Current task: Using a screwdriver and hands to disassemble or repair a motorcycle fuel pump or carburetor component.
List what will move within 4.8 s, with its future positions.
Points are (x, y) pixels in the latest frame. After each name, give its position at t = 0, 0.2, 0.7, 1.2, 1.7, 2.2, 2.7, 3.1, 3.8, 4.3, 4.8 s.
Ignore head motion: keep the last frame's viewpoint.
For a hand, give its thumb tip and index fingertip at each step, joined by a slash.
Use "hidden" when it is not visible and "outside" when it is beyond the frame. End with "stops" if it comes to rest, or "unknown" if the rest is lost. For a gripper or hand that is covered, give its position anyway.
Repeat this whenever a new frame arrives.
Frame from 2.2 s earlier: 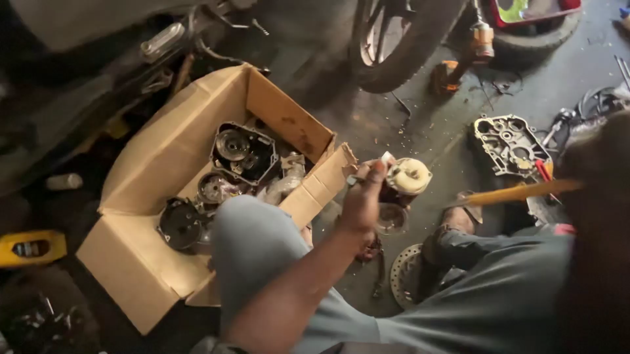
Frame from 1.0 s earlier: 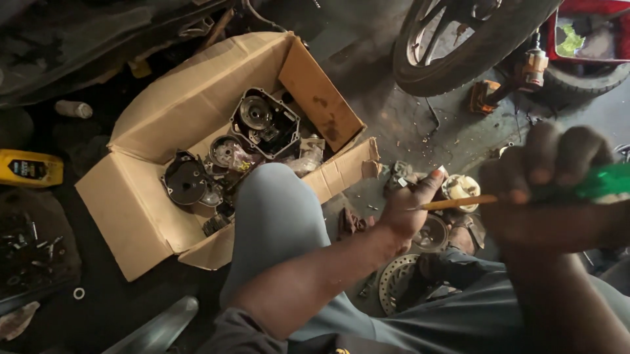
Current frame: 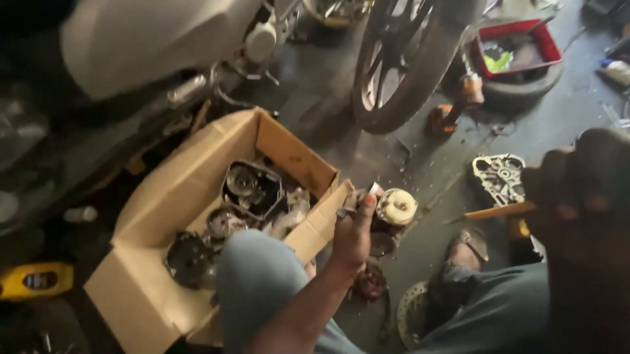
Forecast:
screwdriver with green handle and yellow shaft: (537, 206) (520, 207) (498, 189) (499, 179) (491, 178) (489, 192) (504, 202) (510, 209) (507, 197) (505, 197) (497, 189)
left hand: (364, 197)/(376, 196) (365, 203)/(375, 200) (369, 204)/(378, 203) (372, 206)/(381, 201) (369, 204)/(377, 200) (368, 211)/(372, 204) (364, 207)/(372, 204) (375, 207)/(382, 204) (372, 204)/(387, 204) (352, 198)/(365, 191) (360, 202)/(370, 198)
right hand: (623, 186)/(603, 209) (543, 212)/(577, 213) (605, 176)/(568, 150) (606, 151)/(550, 179) (585, 159)/(557, 144) (629, 170)/(540, 191) outside/(557, 207) outside/(578, 187) outside/(576, 152) (629, 183)/(581, 172) outside/(568, 159)

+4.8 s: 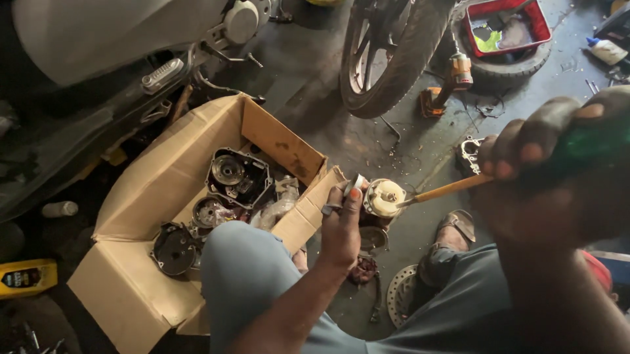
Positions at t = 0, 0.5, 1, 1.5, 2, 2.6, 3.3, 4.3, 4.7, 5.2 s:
carburetor with cream plastic float: (377, 200) (377, 199) (379, 200) (381, 201) (376, 200) (390, 211) (392, 211) (392, 213) (388, 210) (387, 208)
screwdriver with green handle and yellow shaft: (494, 177) (491, 172) (490, 178) (489, 180) (480, 178) (490, 188) (492, 196) (490, 190) (491, 186) (486, 188)
left hand: (352, 193)/(363, 188) (353, 191)/(364, 188) (354, 192)/(366, 187) (356, 192)/(368, 187) (355, 195)/(360, 183) (369, 197)/(379, 196) (370, 196)/(382, 197) (368, 197)/(379, 198) (364, 197)/(377, 196) (364, 194)/(376, 193)
right hand: outside/(570, 144) outside/(570, 149) outside/(569, 153) (612, 160)/(573, 149) (625, 149)/(533, 172) (629, 151)/(553, 133) outside/(567, 147) (617, 158)/(540, 146) (608, 161)/(547, 134) (595, 164)/(565, 129)

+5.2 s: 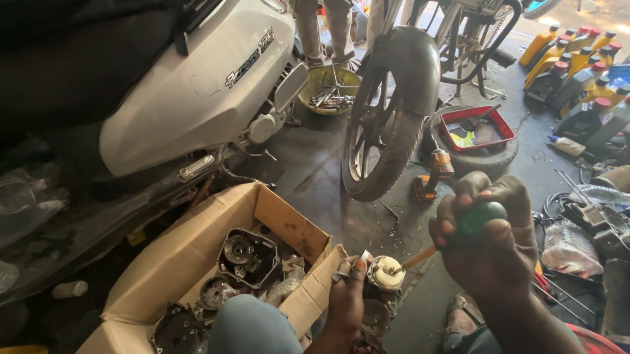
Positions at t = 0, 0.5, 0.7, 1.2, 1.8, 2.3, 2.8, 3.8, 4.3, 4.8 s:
carburetor with cream plastic float: (379, 273) (376, 272) (375, 271) (375, 271) (374, 271) (353, 266) (357, 263) stops
screwdriver with green handle and yellow shaft: (443, 244) (445, 244) (442, 240) (443, 241) (436, 241) (413, 232) (381, 261) stops
left hand: (357, 261)/(368, 260) (355, 260)/(369, 260) (354, 260)/(369, 261) (353, 258)/(367, 259) (354, 259)/(364, 258) (335, 256)/(343, 254) (341, 256)/(346, 252) (341, 254)/(350, 250) stops
right hand: (510, 222)/(488, 198) (514, 225)/(487, 206) (521, 214)/(473, 197) (520, 219)/(478, 208) (530, 201)/(472, 203) (405, 237)/(399, 223) (373, 265)/(375, 254) (376, 265)/(382, 253) stops

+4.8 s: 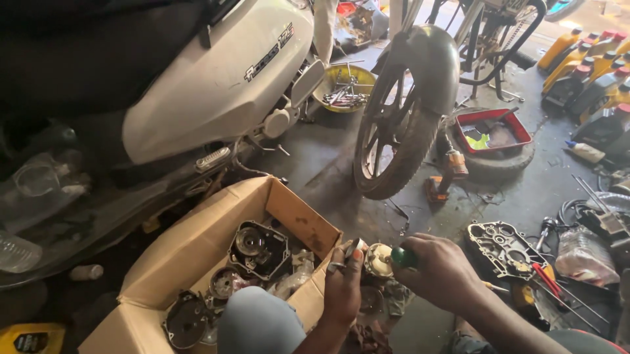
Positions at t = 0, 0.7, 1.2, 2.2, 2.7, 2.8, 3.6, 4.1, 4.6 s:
right hand: (395, 269)/(403, 256) (387, 267)/(399, 254) (391, 266)/(404, 256) (387, 262)/(397, 255) (389, 268)/(388, 252) (390, 268)/(386, 249) (392, 264)/(384, 244) (390, 265)/(385, 236) (390, 262)/(381, 237)

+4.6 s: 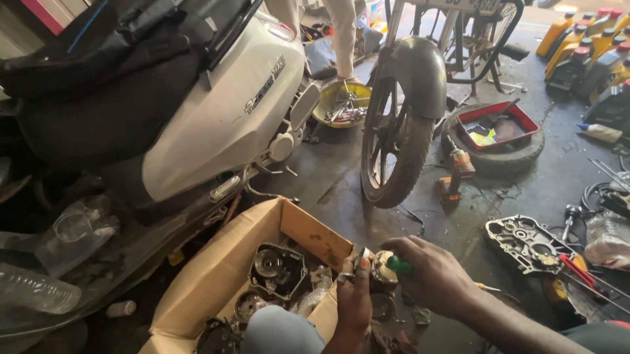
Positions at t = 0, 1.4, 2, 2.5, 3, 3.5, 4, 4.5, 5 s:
carburetor with cream plastic float: (379, 266) (365, 264) (378, 265) (379, 264) (382, 266) (381, 266) (383, 269) (362, 242) hidden
screwdriver with green handle and yellow shaft: (397, 264) (392, 261) (400, 263) (400, 261) (402, 260) (399, 261) (402, 262) (439, 264) outside
left hand: (362, 260)/(370, 257) (348, 261)/(355, 257) (361, 260)/(365, 253) (362, 258)/(370, 255) (364, 259)/(371, 258) (364, 260)/(373, 258) (364, 261)/(372, 259) (341, 250)/(351, 240) unknown
right hand: (396, 266)/(385, 242) (383, 267)/(386, 253) (396, 268)/(391, 254) (396, 266)/(390, 251) (393, 265)/(398, 252) (397, 264)/(395, 257) (400, 266)/(395, 254) (417, 286)/(411, 277) outside

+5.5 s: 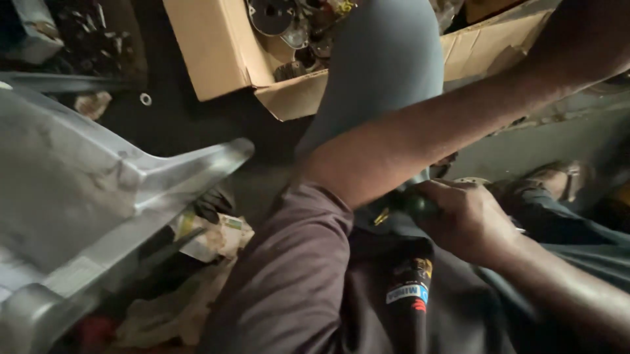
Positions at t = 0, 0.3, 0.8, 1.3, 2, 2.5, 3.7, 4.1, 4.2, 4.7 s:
carburetor with cream plastic float: hidden hidden outside outside (605, 157) (626, 140) (581, 156) (609, 160) (609, 144) hidden
screwdriver with green handle and yellow shaft: (413, 205) (446, 218) outside outside outside outside outside outside outside (565, 237)
left hand: outside outside/(626, 25) outside outside outside outside (623, 125)/(615, 136) (618, 121)/outside (598, 111)/outside (615, 43)/(627, 38)
right hand: (412, 211)/(410, 196) (433, 227)/(429, 205) outside outside (629, 171)/(622, 167) outside (611, 158)/(601, 157) outside outside/(626, 193) (530, 259)/(522, 235)

